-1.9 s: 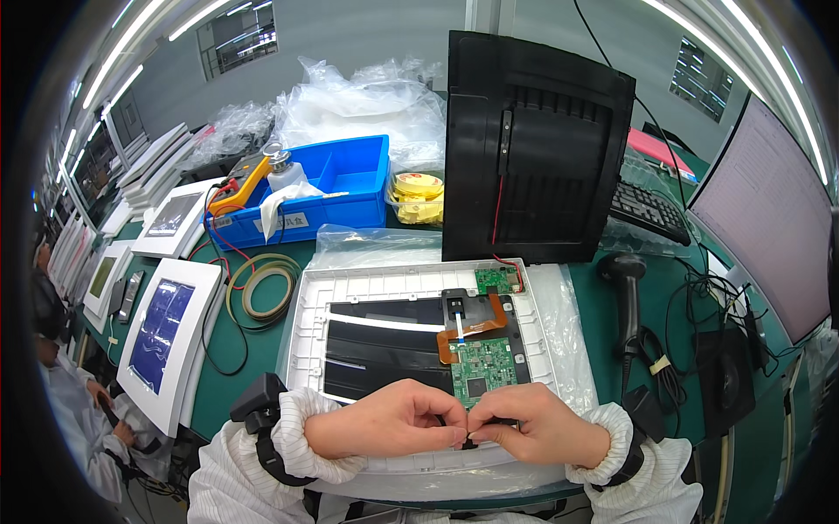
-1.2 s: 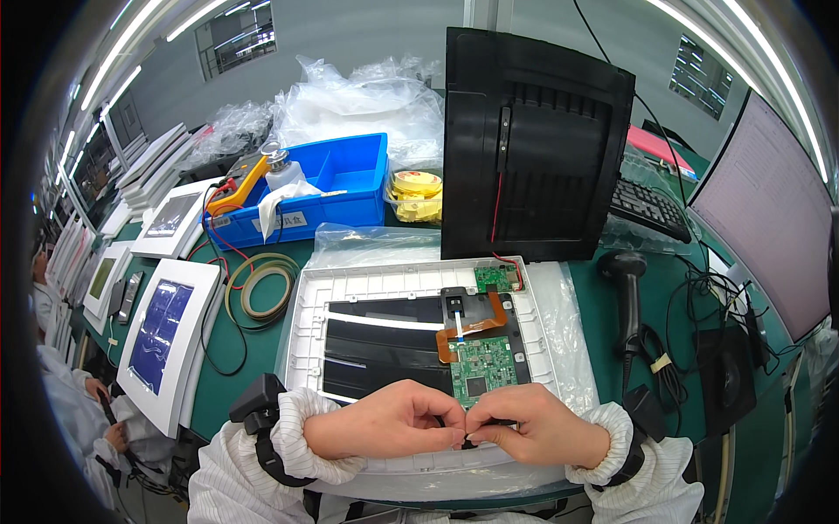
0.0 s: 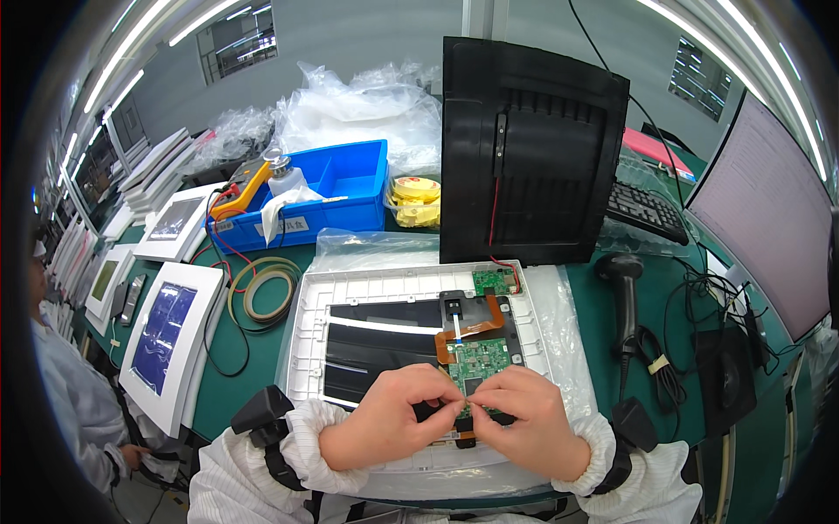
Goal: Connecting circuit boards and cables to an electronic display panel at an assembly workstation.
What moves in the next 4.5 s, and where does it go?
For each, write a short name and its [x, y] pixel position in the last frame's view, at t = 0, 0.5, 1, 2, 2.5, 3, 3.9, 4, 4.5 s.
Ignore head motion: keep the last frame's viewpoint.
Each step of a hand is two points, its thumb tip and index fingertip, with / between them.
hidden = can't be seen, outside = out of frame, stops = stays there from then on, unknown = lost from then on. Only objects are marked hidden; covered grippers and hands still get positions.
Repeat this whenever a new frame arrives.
short black tape piece: [469, 401] [473, 400] [481, 381] [535, 341] [524, 354] [515, 338] [494, 313] stops
left hand: [458, 411]/[459, 402] [460, 410]/[460, 401] [449, 401]/[450, 395] [451, 234]/[450, 228] [502, 356]/[499, 342] [492, 331]/[486, 319] [481, 309]/[471, 310] stops
right hand: [475, 410]/[477, 402] [477, 411]/[480, 401] [490, 402]/[490, 395] [544, 340]/[532, 339] [533, 355]/[517, 352] [525, 357]/[519, 360] [496, 318]/[505, 319] stops

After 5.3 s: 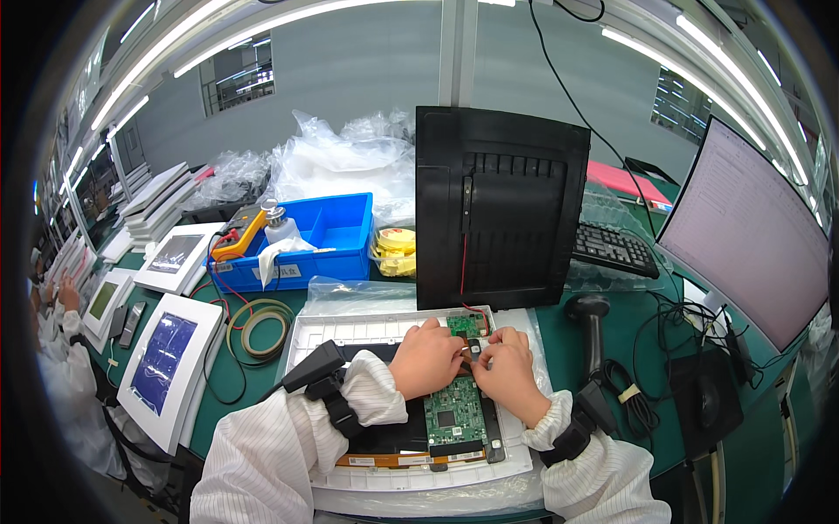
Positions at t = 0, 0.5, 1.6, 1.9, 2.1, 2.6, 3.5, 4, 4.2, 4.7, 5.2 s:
long black tape strip with yellow backing: [236, 320] [236, 320] [236, 320] [236, 320] [236, 320] [214, 319] [283, 376] [294, 376] [281, 401] [251, 383] [255, 382]
left hand: [458, 358]/[452, 355] [443, 351]/[441, 342] [262, 330]/[261, 325] [274, 366]/[269, 361] [268, 360]/[266, 358] [295, 318]/[292, 313] [322, 372]/[319, 364] [403, 441]/[406, 424] [412, 442]/[413, 433] [411, 444]/[408, 441] [409, 447]/[407, 444]
right hand: [476, 365]/[482, 369] [488, 358]/[505, 353] [497, 355]/[510, 346] [499, 352]/[511, 345] [501, 352]/[511, 345] [505, 353]/[515, 348] [422, 418]/[407, 408] [428, 441]/[429, 432] [436, 442]/[435, 432] [426, 447]/[426, 435] [426, 445]/[427, 440]

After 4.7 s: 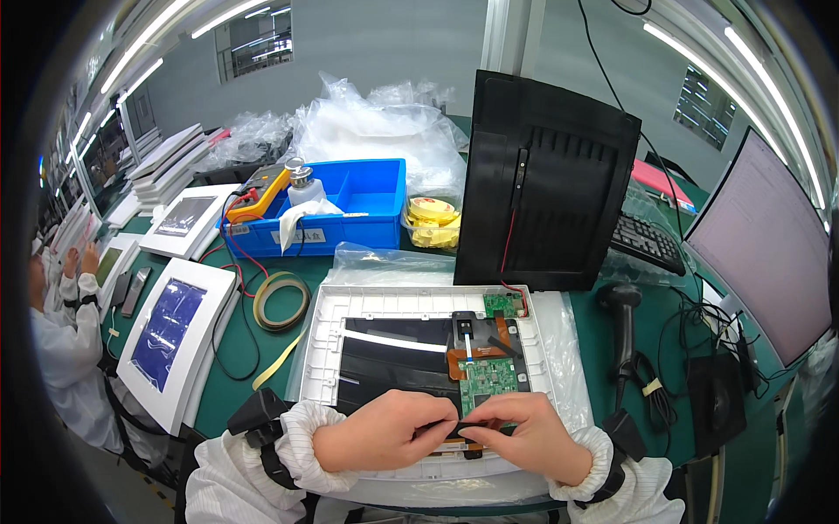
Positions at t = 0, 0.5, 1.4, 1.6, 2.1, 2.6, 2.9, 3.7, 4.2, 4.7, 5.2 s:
long black tape strip with yellow backing: [278, 364] [279, 364] [282, 361] [287, 357] [288, 270] stops
short black tape piece: hidden hidden hidden [459, 425] [476, 415] [464, 435] [462, 438] [467, 421] [461, 415] [467, 417] [530, 364]
yellow tape backing piece: hidden hidden hidden hidden hidden hidden hidden hidden hidden [458, 415] [431, 330]
left hand: [450, 431]/[446, 427] [448, 434]/[444, 430] [454, 423]/[452, 432] [450, 415]/[450, 423] [412, 333]/[418, 319] [451, 435]/[455, 435] [452, 442]/[454, 440] [449, 439]/[455, 441] [454, 425]/[455, 420] [449, 422]/[453, 412] [406, 331]/[408, 334]
right hand: [465, 434]/[464, 421] [464, 432]/[465, 425] [473, 435]/[461, 424] [476, 436]/[464, 425] [483, 414]/[471, 415] [470, 437]/[466, 427] [470, 438]/[464, 430] [465, 437]/[463, 423] [465, 428]/[466, 417] [471, 425]/[473, 413] [551, 366]/[538, 361]

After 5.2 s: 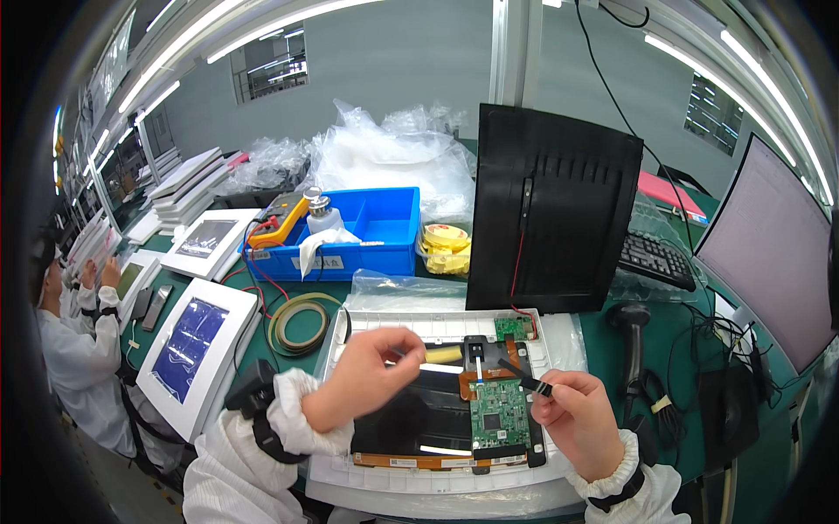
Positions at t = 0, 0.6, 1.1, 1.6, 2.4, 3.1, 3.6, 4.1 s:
short black tape piece: [535, 385] [521, 373] [511, 405] [492, 402] [490, 391] [475, 368] [482, 362] [483, 365]
yellow tape backing piece: [443, 354] [445, 228] hidden hidden hidden hidden hidden hidden
left hand: [420, 355]/[422, 357] [431, 232]/[437, 231] [509, 409]/[500, 408] [481, 424]/[481, 415] [475, 392]/[474, 381] [462, 374]/[461, 368] [468, 362]/[465, 358] [467, 365]/[466, 362]
right hand: [556, 387]/[543, 383] [540, 381]/[531, 377] [509, 421]/[513, 412] [501, 428]/[502, 421] [508, 397]/[498, 401] [475, 370]/[485, 371] [482, 370]/[493, 372] [485, 374]/[491, 372]

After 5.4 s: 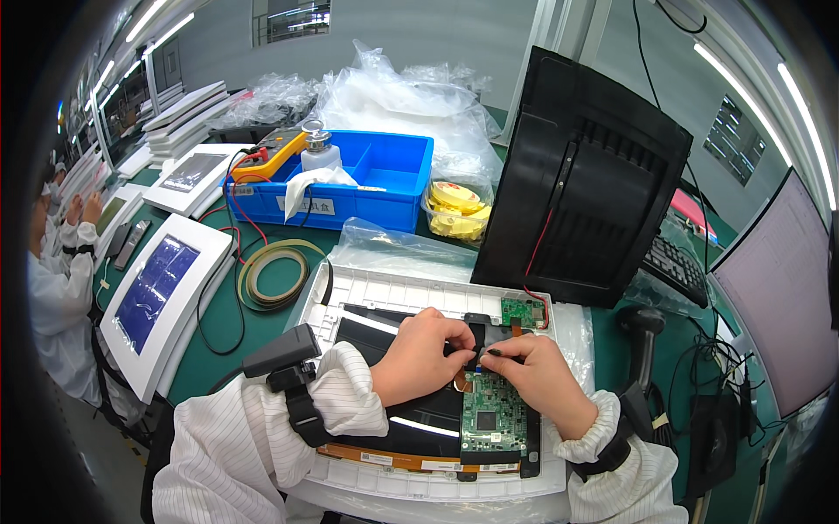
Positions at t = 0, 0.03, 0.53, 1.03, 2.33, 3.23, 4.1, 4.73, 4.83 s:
short black tape piece: [481, 352] [482, 352] [482, 353] [482, 352] [485, 351] [487, 350] [487, 342] [492, 332] [488, 333]
left hand: [468, 357]/[466, 350] [468, 357]/[466, 350] [470, 359]/[467, 353] [470, 359]/[468, 356] [466, 366]/[466, 359] [471, 356]/[458, 339] [435, 366]/[471, 351] [484, 342]/[479, 339] [466, 351]/[471, 344]

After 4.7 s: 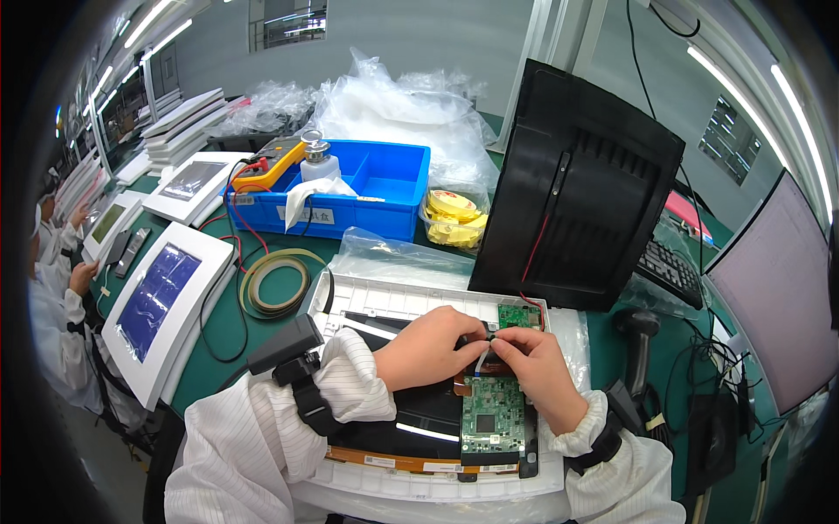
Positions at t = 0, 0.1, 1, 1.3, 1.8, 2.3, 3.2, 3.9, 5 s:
left hand: [481, 347]/[476, 344] [464, 355]/[469, 349] [439, 364]/[473, 376] [439, 357]/[470, 360] [481, 343]/[477, 338] [485, 347]/[481, 342] [482, 342]/[480, 341] stops

